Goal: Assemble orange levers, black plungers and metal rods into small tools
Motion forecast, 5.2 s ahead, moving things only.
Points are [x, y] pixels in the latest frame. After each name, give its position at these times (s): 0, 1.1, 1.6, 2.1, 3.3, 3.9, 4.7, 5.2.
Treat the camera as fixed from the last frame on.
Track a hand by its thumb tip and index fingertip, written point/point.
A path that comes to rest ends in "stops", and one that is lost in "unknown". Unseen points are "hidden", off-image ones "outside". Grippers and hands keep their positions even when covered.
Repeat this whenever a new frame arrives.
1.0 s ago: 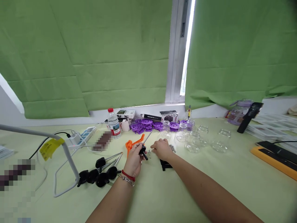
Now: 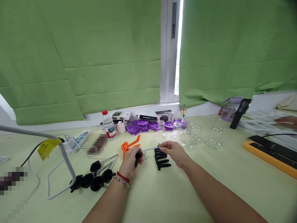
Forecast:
right hand: [160, 148]/[160, 147] [159, 150]/[160, 150] [159, 149]/[161, 153] [159, 147]/[161, 155] [159, 148]/[161, 150] [160, 145]/[161, 154] stops

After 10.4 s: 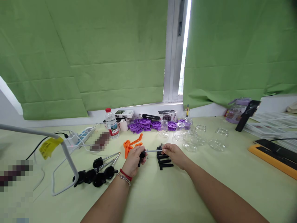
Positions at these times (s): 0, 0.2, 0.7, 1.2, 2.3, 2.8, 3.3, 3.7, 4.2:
black round plunger with metal rod: [143, 154] [143, 154] [142, 150] [112, 138] [115, 144] [116, 147] [104, 154] stops
left hand: [145, 146]/[146, 150] [145, 146]/[146, 151] [149, 152]/[146, 149] [117, 138]/[115, 138] unknown
right hand: [163, 149]/[163, 153] [163, 149]/[163, 153] [164, 146]/[164, 150] [164, 146]/[165, 151] [164, 146]/[165, 152] [165, 145]/[165, 151] [166, 150]/[163, 150] [173, 145]/[170, 145] [168, 148]/[164, 149]

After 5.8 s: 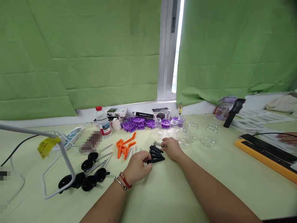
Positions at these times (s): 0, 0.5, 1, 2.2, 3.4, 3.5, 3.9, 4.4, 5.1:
right hand: [163, 148]/[161, 148] [161, 148]/[160, 149] [161, 148]/[158, 148] [161, 148]/[157, 150] [168, 144]/[165, 141] [168, 146]/[165, 142] [170, 147]/[167, 140] [153, 159]/[145, 153] [153, 162]/[147, 165]

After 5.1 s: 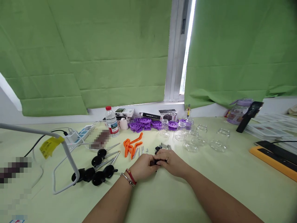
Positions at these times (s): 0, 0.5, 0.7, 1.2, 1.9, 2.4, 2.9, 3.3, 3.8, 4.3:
black plastic tube: [155, 162] [149, 173] [146, 172] [140, 173] [140, 180] stops
black plastic tube: [165, 163] [165, 163] [165, 163] [162, 164] [156, 155] [155, 159] stops
left hand: [159, 167]/[158, 167] [151, 170]/[151, 165] [147, 169]/[147, 166] [140, 168]/[140, 166] [160, 157]/[159, 155] [158, 160]/[157, 161] stops
right hand: [160, 163]/[154, 166] [169, 145]/[168, 146] [169, 147]/[167, 149] [164, 169]/[163, 165] [158, 156]/[159, 158] [169, 147]/[166, 147] [166, 149]/[165, 149] [167, 149]/[165, 149] [163, 146]/[161, 148] [167, 146]/[163, 146]

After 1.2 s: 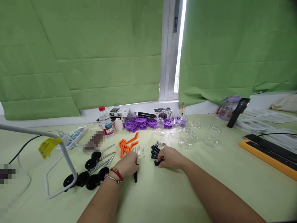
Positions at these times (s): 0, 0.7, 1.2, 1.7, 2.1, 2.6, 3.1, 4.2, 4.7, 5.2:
black plastic tube: [158, 163] [151, 154] [151, 158] [151, 160] stops
left hand: [136, 168]/[136, 166] [155, 156]/[155, 154] [154, 159]/[153, 160] [154, 161]/[153, 160] stops
right hand: [161, 167]/[159, 164] [153, 155]/[155, 157] [164, 145]/[162, 146] [162, 147]/[161, 147] [162, 147]/[161, 148] [159, 145]/[157, 146] [162, 145]/[159, 145] [171, 147]/[168, 139] [156, 154]/[155, 148] [160, 157]/[155, 158]

